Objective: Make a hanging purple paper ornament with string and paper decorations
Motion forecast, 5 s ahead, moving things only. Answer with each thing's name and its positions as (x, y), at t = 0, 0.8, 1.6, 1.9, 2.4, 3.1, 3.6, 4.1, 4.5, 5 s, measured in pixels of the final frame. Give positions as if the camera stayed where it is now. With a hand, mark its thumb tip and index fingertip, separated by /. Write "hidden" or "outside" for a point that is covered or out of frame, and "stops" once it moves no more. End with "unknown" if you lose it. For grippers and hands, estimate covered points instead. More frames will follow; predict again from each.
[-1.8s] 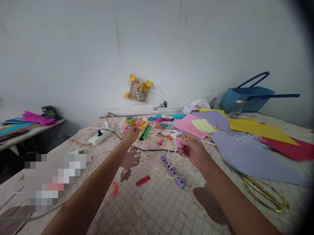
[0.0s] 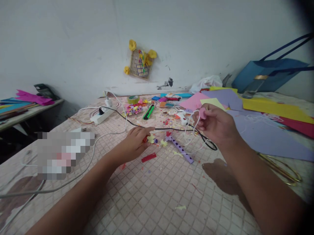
pink paper disc with white string loop: (203, 114) (200, 115) (197, 117) (194, 119) (183, 130) (191, 121) (188, 122) (188, 125) (225, 105) (224, 107)
purple paper tube with dark dots: (180, 149) (180, 149) (180, 149) (180, 149) (180, 149) (180, 149) (180, 149) (180, 149) (180, 149) (193, 151)
purple ornament with colorful paper decorations: (150, 140) (148, 147) (148, 148) (146, 145) (132, 148) stops
left hand: (149, 143)/(154, 132) (147, 144)/(155, 142) (144, 144)/(153, 145) (142, 142)/(151, 142) (153, 146)/(161, 144) (170, 162)/(170, 170) (175, 168)/(177, 159) (177, 169)/(175, 171) (173, 160)/(177, 157) (190, 153)/(192, 151)
right hand: (203, 113)/(208, 116) (201, 115)/(206, 117) (197, 117)/(202, 119) (194, 119)/(200, 120) (184, 129)/(187, 131) (191, 119)/(196, 121) (189, 122)/(193, 125) (190, 123)/(193, 128) (231, 103)/(231, 108) (231, 104)/(229, 110)

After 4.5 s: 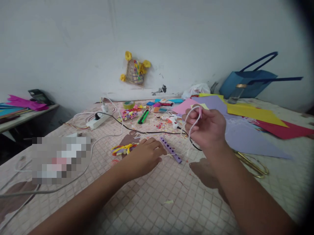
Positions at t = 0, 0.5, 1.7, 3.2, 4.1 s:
pink paper disc with white string loop: (199, 112) (199, 113) (187, 123) (185, 123) (191, 117)
purple paper tube with dark dots: (171, 150) (181, 151) (169, 146) (169, 154) (176, 150)
left hand: (163, 159)/(167, 157) (179, 153)/(181, 151) (168, 149)/(171, 154) (185, 164)/(185, 155) (182, 156)/(187, 164)
right hand: (203, 111)/(204, 115) (203, 112)/(204, 116) (188, 121)/(189, 126) (188, 120)/(189, 127) (194, 116)/(194, 121)

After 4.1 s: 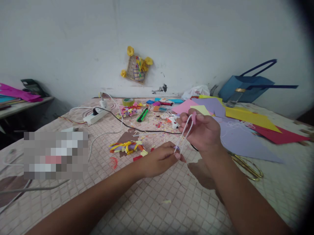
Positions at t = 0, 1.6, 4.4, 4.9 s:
pink paper disc with white string loop: (194, 117) (202, 172) (200, 169) (200, 169)
purple paper tube with dark dots: (176, 150) (144, 162) hidden hidden
left hand: (182, 156)/(186, 165) (164, 172)/(165, 170) unknown
right hand: (197, 116)/(197, 121) (200, 165)/(208, 177) (183, 123)/(182, 120) (182, 123)/(181, 121)

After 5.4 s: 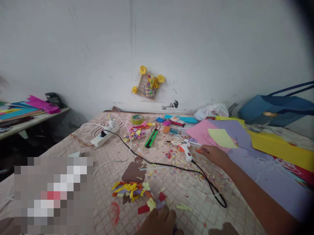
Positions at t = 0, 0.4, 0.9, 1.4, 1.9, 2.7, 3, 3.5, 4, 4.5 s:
small orange paper cutout: (199, 151) (198, 151) (187, 190) (183, 203) (182, 207) (181, 205) (182, 204) (183, 202) (182, 201) (187, 190)
right hand: (202, 151)/(200, 153) (203, 153)/(199, 151) (188, 190)/(186, 196) (184, 203)/(180, 208) (182, 208)/(184, 212) (183, 206)/(188, 217) (185, 205)/(190, 216) (188, 200)/(192, 213) (186, 198)/(180, 208) (190, 189)/(192, 195)

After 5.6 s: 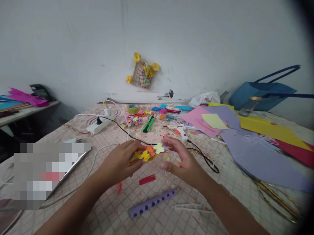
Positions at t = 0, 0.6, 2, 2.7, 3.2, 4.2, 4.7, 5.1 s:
purple ornament with colorful paper decorations: (146, 153) (162, 174) (162, 180) (165, 181) (165, 180) (163, 183) (163, 183) (163, 181)
small orange paper cutout: hidden (169, 173) (161, 183) (160, 178) (161, 180) (159, 183) stops
left hand: (142, 159)/(145, 150) (154, 180)/(155, 171) (160, 188)/(160, 176) (160, 189)/(160, 179) (155, 187)/(160, 179) (155, 193)/(160, 180) (152, 188)/(159, 183) (150, 185)/(158, 182)
right hand: (162, 163)/(164, 140) (172, 176)/(167, 168) (170, 183)/(167, 176) (171, 190)/(171, 191) (175, 188)/(172, 191) (171, 191)/(173, 183) (170, 189)/(167, 181) (169, 185)/(170, 169)

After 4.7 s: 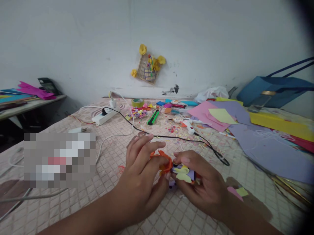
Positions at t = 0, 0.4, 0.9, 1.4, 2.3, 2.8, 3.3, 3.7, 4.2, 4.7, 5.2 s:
purple ornament with colorful paper decorations: (173, 168) (172, 165) (173, 169) (172, 171) (172, 171) (173, 169) (174, 170) (174, 171) (173, 173) (167, 171) (160, 134)
small orange paper cutout: (167, 166) (169, 166) (173, 175) (170, 175) (168, 182) (170, 177) (172, 178) (171, 174) (165, 168) (160, 163) (149, 140)
left hand: (161, 172)/(169, 167) (159, 169)/(168, 165) (169, 176)/(168, 167) (172, 180)/(169, 164) (163, 175)/(169, 176) (163, 173)/(169, 169) (166, 175)/(168, 172) (171, 180)/(170, 166) (164, 172)/(169, 169) (156, 163)/(164, 165) (147, 142)/(151, 142)
right hand: (180, 176)/(180, 161) (179, 172)/(182, 152) (181, 177)/(184, 161) (180, 176)/(177, 169) (180, 175)/(175, 169) (180, 174)/(177, 168) (180, 177)/(178, 169) (181, 177)/(178, 167) (179, 178)/(174, 170) (174, 179)/(171, 173) (172, 140)/(171, 133)

